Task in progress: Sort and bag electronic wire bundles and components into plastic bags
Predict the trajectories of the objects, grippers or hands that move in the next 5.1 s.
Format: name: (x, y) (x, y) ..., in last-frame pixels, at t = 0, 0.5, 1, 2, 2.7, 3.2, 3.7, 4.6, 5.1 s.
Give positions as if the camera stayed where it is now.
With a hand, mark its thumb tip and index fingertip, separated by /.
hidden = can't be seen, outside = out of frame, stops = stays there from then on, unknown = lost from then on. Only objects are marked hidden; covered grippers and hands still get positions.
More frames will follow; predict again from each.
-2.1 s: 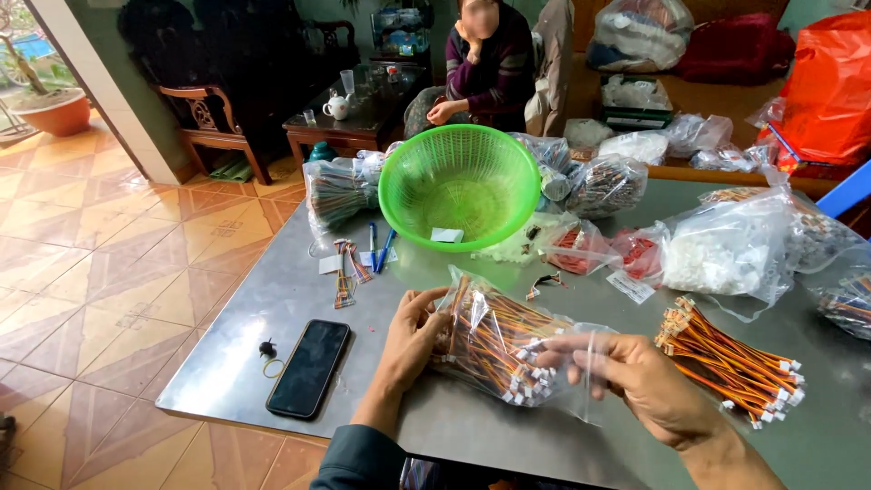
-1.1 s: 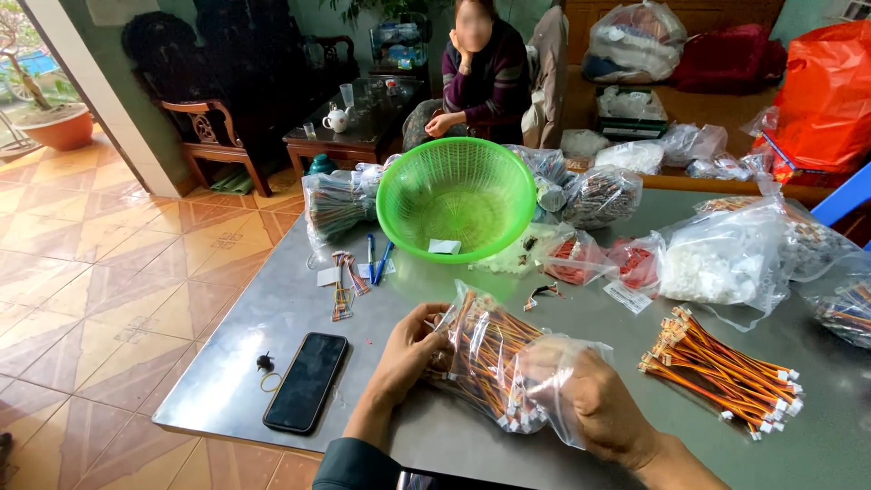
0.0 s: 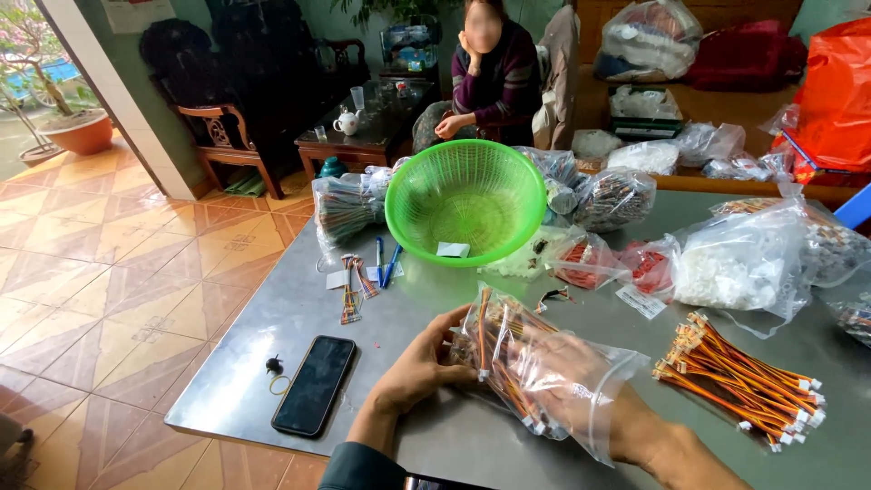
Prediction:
clear zip bag of orange wires: (533, 370) (536, 371) (539, 373) (541, 372) (543, 373) (542, 372) (543, 374) (568, 377) (577, 376)
left hand: (475, 378)/(472, 308) (484, 372)/(478, 310) (483, 359)/(475, 314) (496, 377)/(479, 311) (507, 375)/(480, 315) (511, 380)/(479, 315) (512, 378)/(476, 315) (539, 417)/(528, 321) (536, 353)/(493, 294)
right hand: (529, 394)/(512, 348) (522, 401)/(502, 376) (517, 401)/(496, 386) (519, 397)/(495, 359) (510, 399)/(512, 375) (513, 396)/(504, 362) (517, 380)/(513, 366) (594, 386)/(585, 350) (671, 409)/(647, 381)

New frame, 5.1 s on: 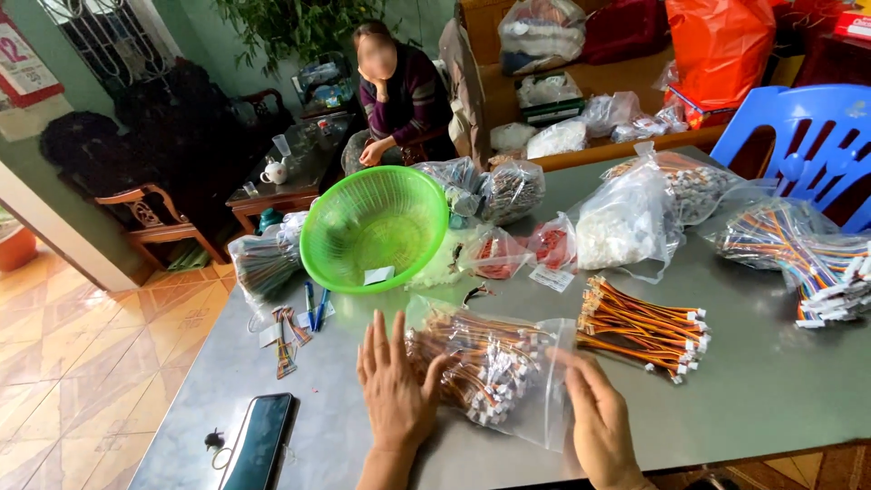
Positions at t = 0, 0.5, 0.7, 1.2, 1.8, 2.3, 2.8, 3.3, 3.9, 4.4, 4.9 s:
clear zip bag of orange wires: (487, 367) (476, 364) (472, 360) (469, 385) (469, 395) (468, 401) (463, 405) (448, 398) (468, 394) (465, 398) (460, 397)
left hand: (447, 357)/(398, 312) (408, 346)/(393, 322) (421, 350)/(406, 317) (398, 332)/(402, 328) (406, 341)/(414, 347) (410, 342)/(419, 353) (405, 338)/(421, 347) (351, 334)/(384, 313) (418, 365)/(409, 337) (438, 370)/(400, 322) (467, 391)/(464, 354)
right hand: (571, 374)/(549, 353) (547, 358)/(544, 312) (535, 367)/(529, 311) (519, 349)/(513, 327) (509, 359)/(495, 342) (508, 368)/(494, 361) (493, 377)/(481, 355) (478, 377)/(466, 339) (508, 401)/(480, 350) (509, 403)/(466, 356) (493, 392)/(473, 353)

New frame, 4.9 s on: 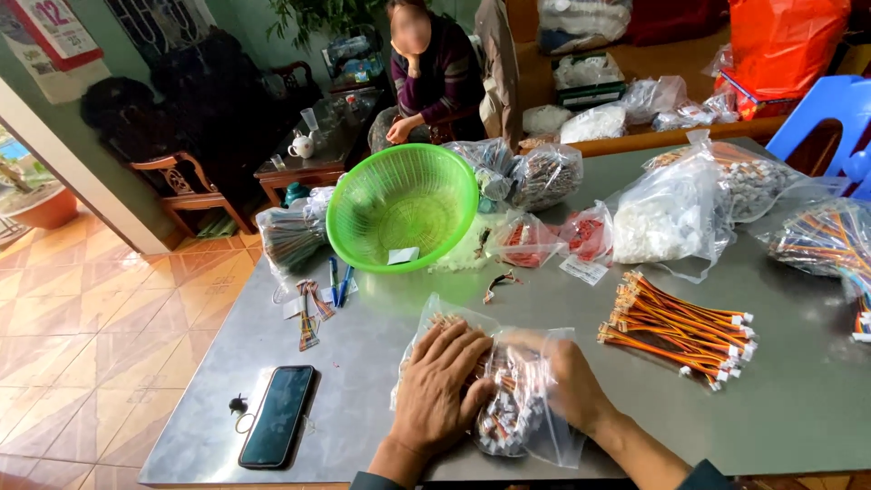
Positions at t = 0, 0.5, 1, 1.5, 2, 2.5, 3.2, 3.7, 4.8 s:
clear zip bag of orange wires: (487, 385) (492, 381) (477, 378) (459, 366) stops
bundle of orange wires with white connectors: (676, 328) (676, 328) (681, 327) (662, 337) (677, 313) (611, 374) (631, 373) (571, 408) (601, 384)
left hand: (493, 379)/(491, 341) (500, 382)/(507, 343) (459, 354)/(484, 351) (639, 460)/(652, 456) (627, 462)/(636, 438) (607, 337)/(609, 263) (655, 419)/(560, 284) (513, 350)/(510, 357) (551, 368)/(566, 352)
right hand: (518, 381)/(498, 341) (539, 365)/(506, 352) (641, 373)/(685, 278) (659, 342)/(659, 336) (646, 297)/(642, 315) (584, 379)/(591, 379) (587, 371)/(576, 335) (578, 420)/(510, 366) (565, 388)/(566, 399)

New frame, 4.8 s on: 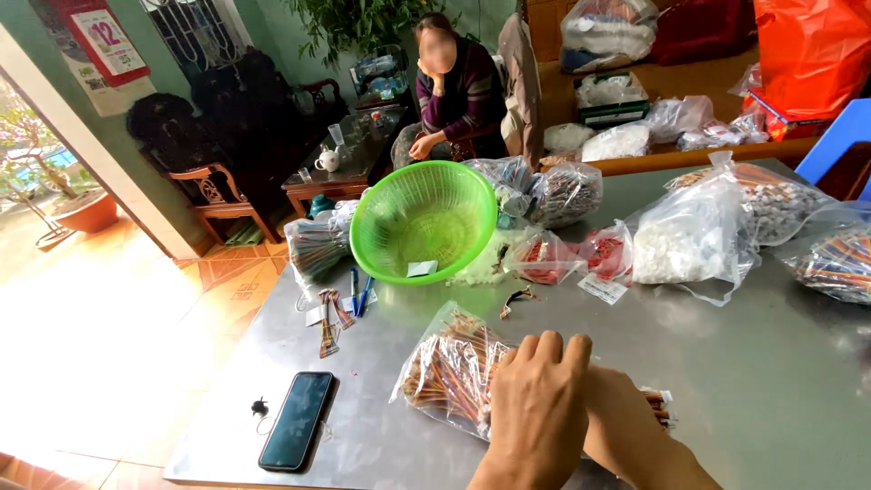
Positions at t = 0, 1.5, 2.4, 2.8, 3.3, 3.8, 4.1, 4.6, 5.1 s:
clear zip bag of orange wires: (474, 377) (461, 384) (441, 381) (445, 393) (450, 395) (436, 388) (430, 392) (445, 391) (447, 392)
bundle of orange wires with white connectors: (612, 402) (591, 378) (586, 401) (580, 397) (574, 391) (586, 380) (578, 385) (558, 381) (556, 378)
left hand: (560, 381)/(575, 367) (483, 394)/(504, 373) (541, 398)/(535, 394) (503, 388)/(503, 373) (475, 391)/(480, 327) (523, 397)/(513, 394) (507, 410)/(514, 387) (504, 384)/(499, 368) (512, 382)/(508, 360)
right hand: (576, 405)/(576, 416) (594, 390)/(585, 383) (554, 395)/(551, 391) (539, 396)/(527, 394) (550, 392)/(544, 383) (556, 393)/(555, 387) (542, 390)/(550, 391) (589, 404)/(576, 383) (573, 393)/(575, 383)

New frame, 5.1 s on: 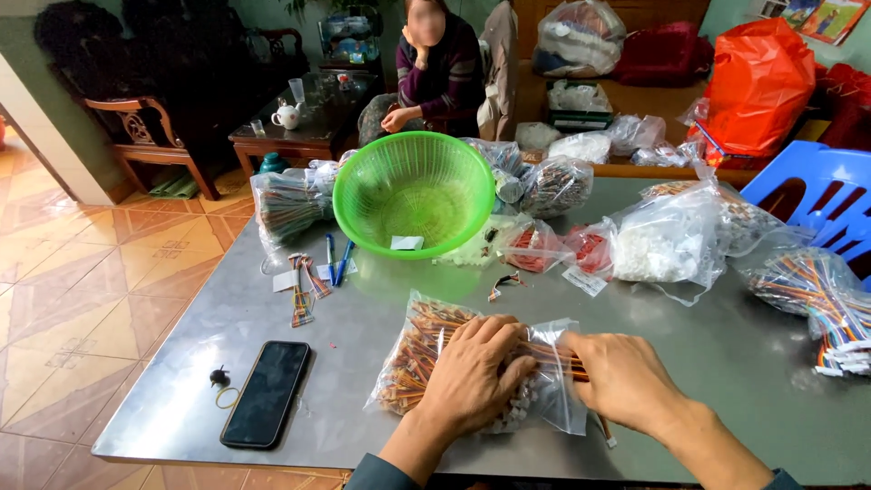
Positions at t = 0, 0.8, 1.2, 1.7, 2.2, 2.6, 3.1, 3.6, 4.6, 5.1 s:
bundle of orange wires with white connectors: (558, 361) (579, 369) (579, 368) (575, 369) (574, 366) (573, 359) (561, 348) (549, 344) (546, 357) (538, 355)
single orange wire with connectors: (603, 427) (640, 366) (660, 335) (610, 353) hidden hidden hidden hidden hidden hidden
left hand: (534, 361)/(526, 339) (528, 352)/(522, 337) (526, 352)/(521, 341) (526, 353)/(520, 338) (523, 349)/(524, 338) (526, 353)/(528, 320) (580, 389)/(520, 353) (569, 373)/(519, 326) (514, 346)/(505, 342) (513, 347)/(506, 341)
right hand: (574, 376)/(576, 366) (607, 417)/(604, 391) (700, 359)/(684, 349) (648, 340)/(628, 353) (606, 355)/(598, 317) (578, 365)/(594, 334) (583, 336)/(587, 338) (576, 329)/(578, 332) (548, 347)/(531, 343) (550, 384)/(557, 370)

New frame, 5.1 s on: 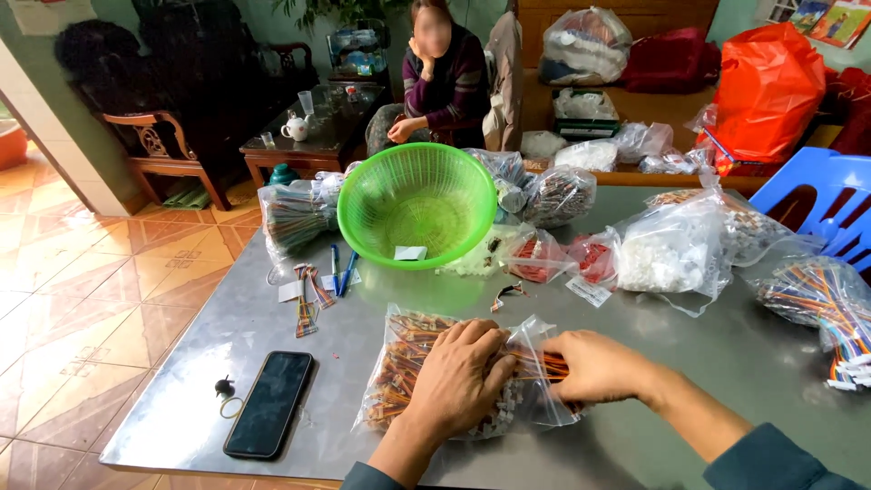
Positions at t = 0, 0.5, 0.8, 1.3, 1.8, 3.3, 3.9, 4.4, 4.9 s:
clear zip bag of orange wires: (460, 374) (452, 369) (446, 377) (470, 382) (475, 381) (446, 373) (459, 380) (470, 377) (479, 378)
bundle of orange wires with white connectors: (536, 365) (527, 351) (515, 355) (533, 357) (531, 358) (509, 351) (488, 352) (489, 354) (497, 352)
left hand: (509, 356)/(503, 351) (555, 366)/(522, 356) (537, 377)/(543, 372) (437, 356)/(455, 322) (443, 356)/(456, 344) (517, 347)/(517, 357) (547, 379)/(543, 382) (537, 397)/(543, 354) (570, 388)/(568, 359)
right hand: (549, 394)/(556, 380) (564, 375)/(563, 367) (552, 379)/(562, 382) (557, 382)/(532, 362) (563, 381)/(565, 377) (523, 375)/(512, 352) (585, 310)/(545, 299) (587, 380)/(576, 380) (595, 391)/(583, 390)

